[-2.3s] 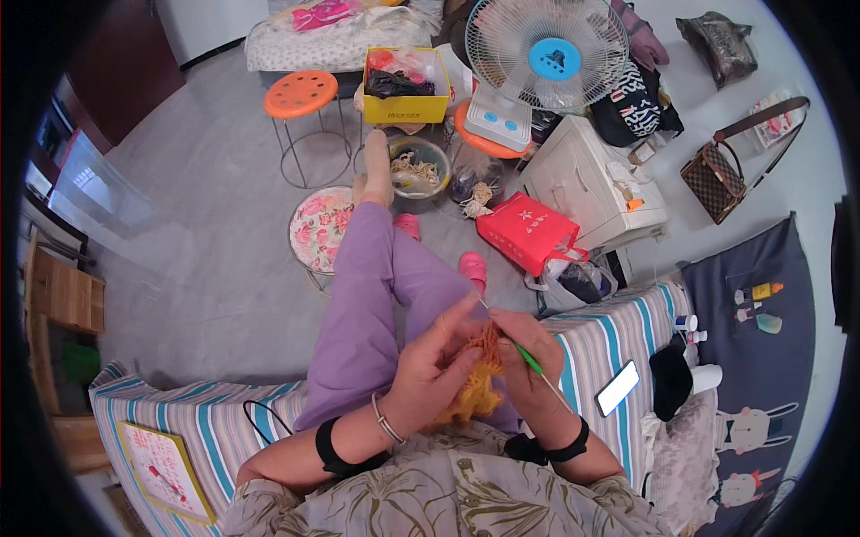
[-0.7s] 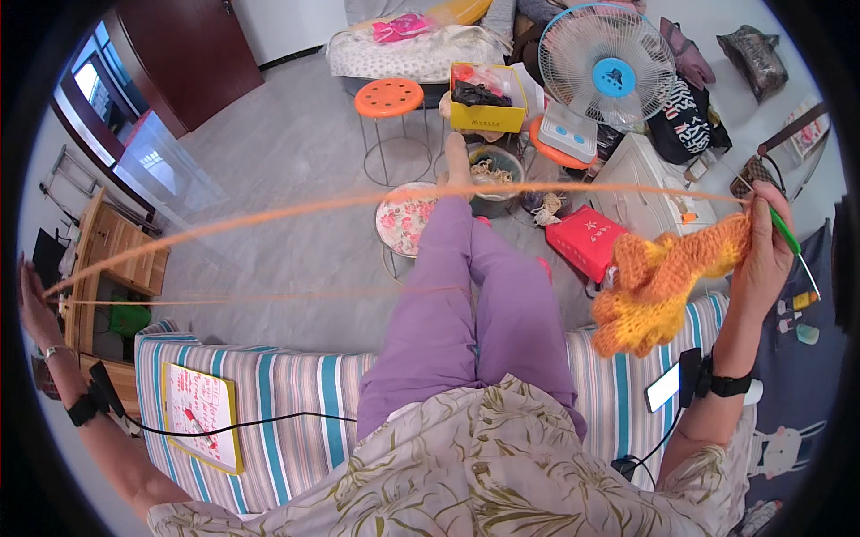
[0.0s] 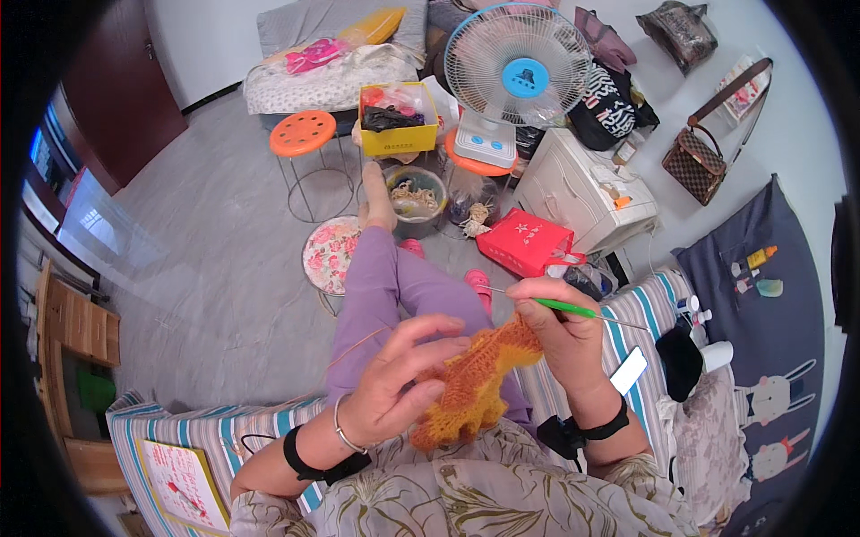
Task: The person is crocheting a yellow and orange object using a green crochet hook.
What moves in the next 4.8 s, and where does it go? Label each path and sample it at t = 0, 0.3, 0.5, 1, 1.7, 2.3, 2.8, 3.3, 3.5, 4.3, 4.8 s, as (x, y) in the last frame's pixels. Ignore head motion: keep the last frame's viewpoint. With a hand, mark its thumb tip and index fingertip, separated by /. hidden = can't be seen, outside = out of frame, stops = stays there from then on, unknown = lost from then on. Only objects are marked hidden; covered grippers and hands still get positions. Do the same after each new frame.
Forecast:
yellow and orange crochet piece: (473, 383) (498, 338) (477, 324) (472, 343) (456, 347) stops
green crochet hook: (566, 307) (541, 286) (554, 282) (514, 291) (488, 300) stops
orange yarn strand: (363, 341) (365, 336) (413, 376) (412, 336) (386, 361) stops
left hand: (441, 386)/(464, 351) (418, 354)/(471, 332) (417, 308)/(416, 256) (367, 300)/(390, 289) (346, 288)/(377, 280) (336, 286)/(378, 280) (374, 313)/(381, 281) (365, 302)/(376, 296) (366, 302)/(374, 297) (379, 314)/(379, 282) (382, 316)/(381, 282)
right hand: (522, 305)/(516, 292) (507, 289)/(501, 279) (516, 283)/(510, 273) (497, 296)/(491, 291) (472, 305)/(467, 304) stops

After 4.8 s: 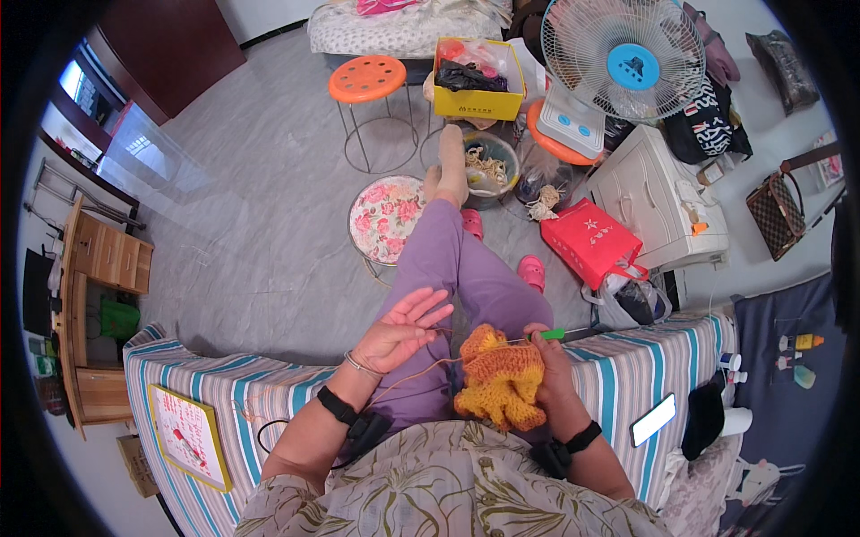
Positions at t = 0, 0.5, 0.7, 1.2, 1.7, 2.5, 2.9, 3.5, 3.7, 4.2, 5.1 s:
yellow and orange crochet piece: (500, 380) (511, 389) (515, 403) (507, 443) (507, 485) (550, 523) (528, 492) (545, 460) (536, 454) (538, 442) (555, 420)
green crochet hook: (551, 334) (580, 376) (589, 401) (607, 437) (612, 466) (644, 507) (615, 480) (636, 454) (624, 450) (609, 419) (612, 392)
orange yarn strand: (421, 371) (440, 370) (452, 370) (454, 411) (457, 459) (466, 474) (452, 489) (498, 381) (512, 346) (483, 342) (508, 326)
left hand: (425, 329)/(431, 287) (478, 374)/(482, 319) (497, 388)/(503, 339) (473, 408)/(476, 391) outside/(423, 529) (464, 489)/(501, 425) unknown
right hand: (535, 332)/(529, 329) (546, 360)/(545, 350) (547, 385)/(548, 378) (567, 418)/(569, 407) (573, 455)/(580, 443) (598, 489)/(603, 485) (568, 466)/(570, 460) (594, 437)/(597, 430) (587, 433)/(592, 420) (589, 413)/(587, 392) (587, 378)/(591, 365)

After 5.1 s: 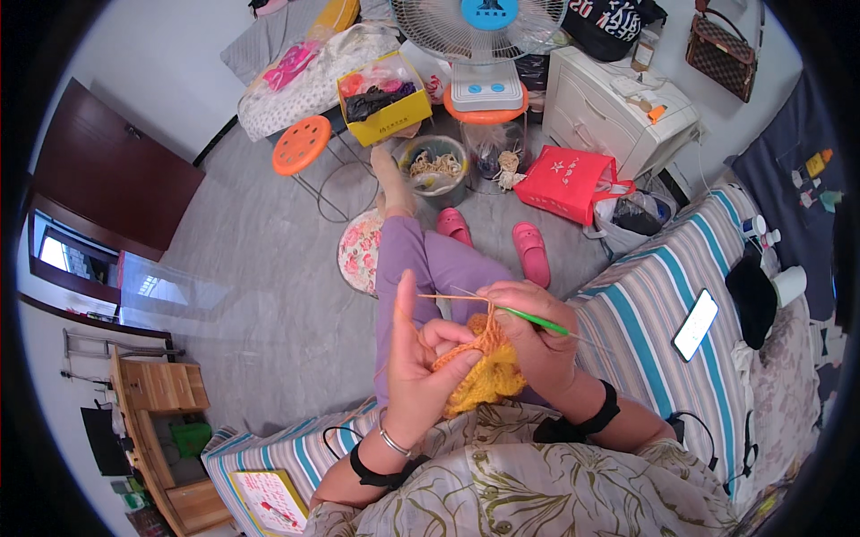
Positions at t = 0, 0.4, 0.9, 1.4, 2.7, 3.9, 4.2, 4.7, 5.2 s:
yellow and orange crochet piece: (484, 368) (480, 374) (466, 368) (466, 365) (480, 378) (472, 417) (477, 418) (488, 391) (466, 339)
green crochet hook: (536, 320) (523, 284) (536, 371) (532, 365) (547, 345) (557, 424) (553, 368) (561, 358) (525, 325)
orange yarn strand: (446, 297) (450, 314) (441, 315) (430, 310) (461, 341) (433, 350) (421, 335) (440, 318) (451, 297)
left hand: (474, 354)/(404, 280) (455, 357)/(428, 282) (455, 345)/(423, 282) (458, 342)/(408, 277) (470, 363)/(459, 303) (472, 407)/(400, 290) (464, 376)/(397, 281) (480, 365)/(419, 274) (469, 328)/(416, 258)
right hand: (499, 315)/(490, 301) (508, 297)/(490, 300) (493, 358)/(483, 350) (483, 352)/(478, 340) (517, 364)/(502, 360) (483, 404)/(480, 389) (507, 370)/(503, 344) (513, 362)/(507, 342) (472, 325)/(463, 304)

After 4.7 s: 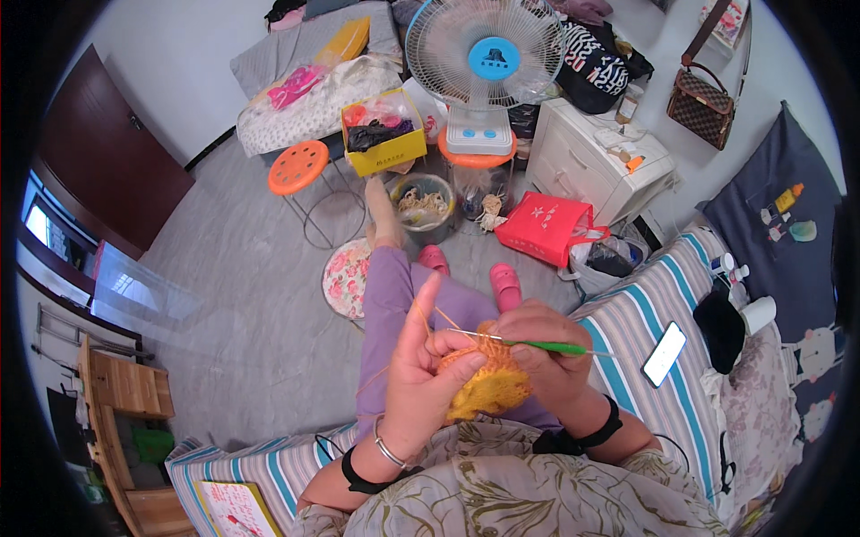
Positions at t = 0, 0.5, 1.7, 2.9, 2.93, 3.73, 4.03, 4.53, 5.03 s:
yellow and orange crochet piece: (488, 379) (467, 338) (477, 365) (482, 365) (485, 365) (479, 379) (475, 389) (472, 370) (460, 378)
green crochet hook: (548, 346) (517, 325) (545, 305) (550, 348) (553, 338) (547, 355) (533, 331) (525, 343) (523, 300)
orange yarn strand: (447, 320) (454, 306) (447, 334) (458, 333) (462, 332) (449, 316) (430, 315) (449, 296) (433, 321)
left hand: (480, 358)/(430, 284) (469, 331)/(425, 272) (462, 367)/(443, 294) (484, 359)/(463, 305) (485, 361)/(465, 307) (477, 366)/(418, 272) (467, 356)/(406, 277) (475, 336)/(415, 275) (456, 354)/(419, 275)
right hand: (509, 352)/(506, 333) (474, 326)/(467, 307) (521, 323)/(503, 325) (498, 347)/(502, 331) (500, 337)/(505, 321) (506, 352)/(501, 335) (497, 342)/(494, 323) (473, 326)/(475, 315) (505, 308)/(485, 311)

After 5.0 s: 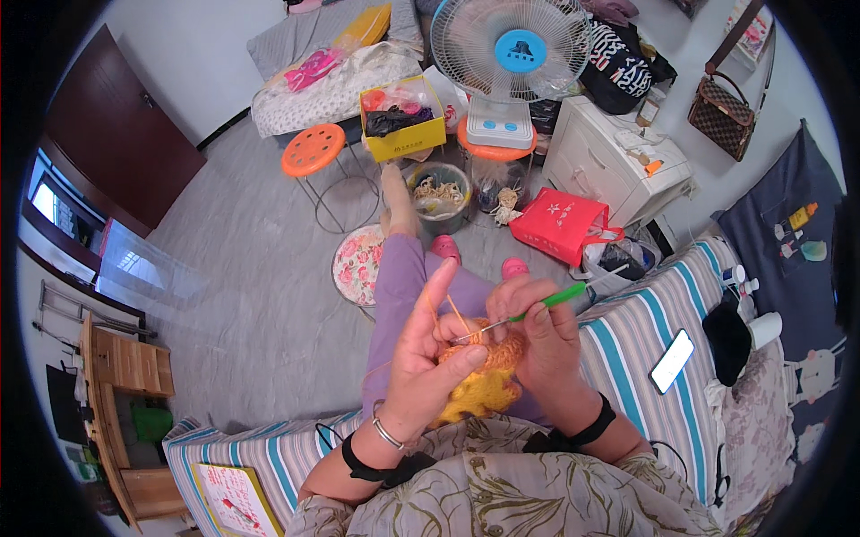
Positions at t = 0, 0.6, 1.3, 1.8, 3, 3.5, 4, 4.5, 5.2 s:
yellow and orange crochet piece: (484, 377) (494, 375) (499, 382) (505, 378) (519, 375) (515, 385) (514, 383) (508, 377) (511, 372)
green crochet hook: (554, 299) (568, 288) (559, 287) (574, 290) (605, 344) (578, 368) (582, 342) (581, 340) (597, 336)
orange yarn strand: (458, 315) (471, 327) (484, 326) (483, 322) (450, 331) (458, 332) (493, 322) (441, 319) (441, 320)
left hand: (481, 351)/(445, 267) (481, 357)/(462, 280) (493, 353)/(477, 280) (496, 352)/(479, 288) (506, 353)/(502, 333) (507, 359)/(504, 339) (502, 359)/(483, 312) (486, 344)/(483, 334) (481, 341)/(479, 336)
right hand: (536, 306)/(513, 308) (560, 291)/(534, 308) (557, 292)/(536, 316) (573, 290)/(546, 304) (577, 339)/(557, 333) (519, 359)/(530, 338) (533, 342)/(535, 322) (541, 348)/(531, 332) (581, 336)/(565, 326)

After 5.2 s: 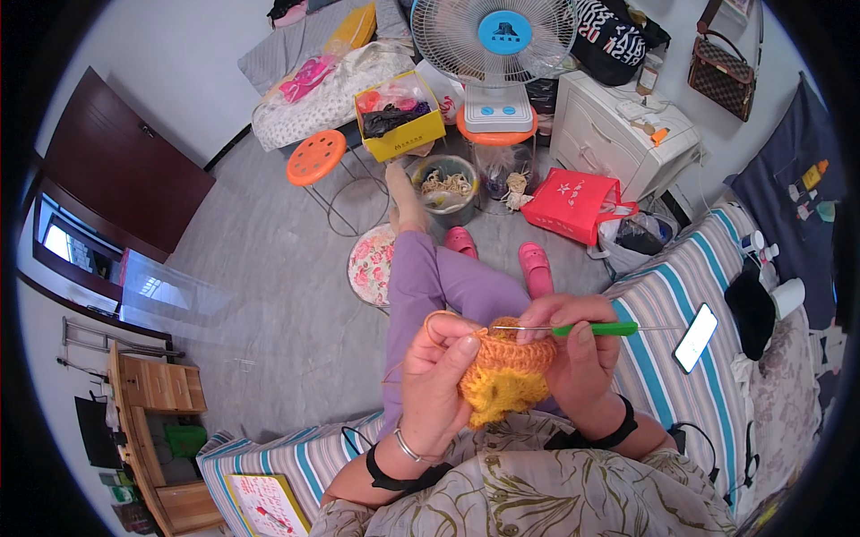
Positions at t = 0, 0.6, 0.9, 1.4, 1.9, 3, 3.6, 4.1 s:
yellow and orange crochet piece: (505, 372) (509, 372) (509, 379) (520, 371) (509, 367) (482, 371) (480, 362) (475, 355)
green crochet hook: (595, 329) (588, 338) (583, 358) (590, 323) (600, 317) (542, 277) (567, 349) (550, 364)
orange yarn strand: (430, 321) (439, 321) (447, 331) (505, 308) (483, 306) (457, 307) (450, 315) (447, 310)
left hand: (473, 339)/(472, 335) (482, 344)/(476, 339) (496, 349)/(484, 317) (506, 351)/(480, 294) (482, 405)/(472, 318) (460, 349)/(425, 270) (461, 354)/(416, 278) (472, 343)/(419, 274)
right hand: (577, 329)/(559, 320) (566, 340)/(547, 329) (535, 349)/(529, 333) (540, 314)/(538, 298) (558, 312)/(553, 294) (534, 279)/(506, 288) (507, 349)/(505, 335) (492, 355)/(492, 338)

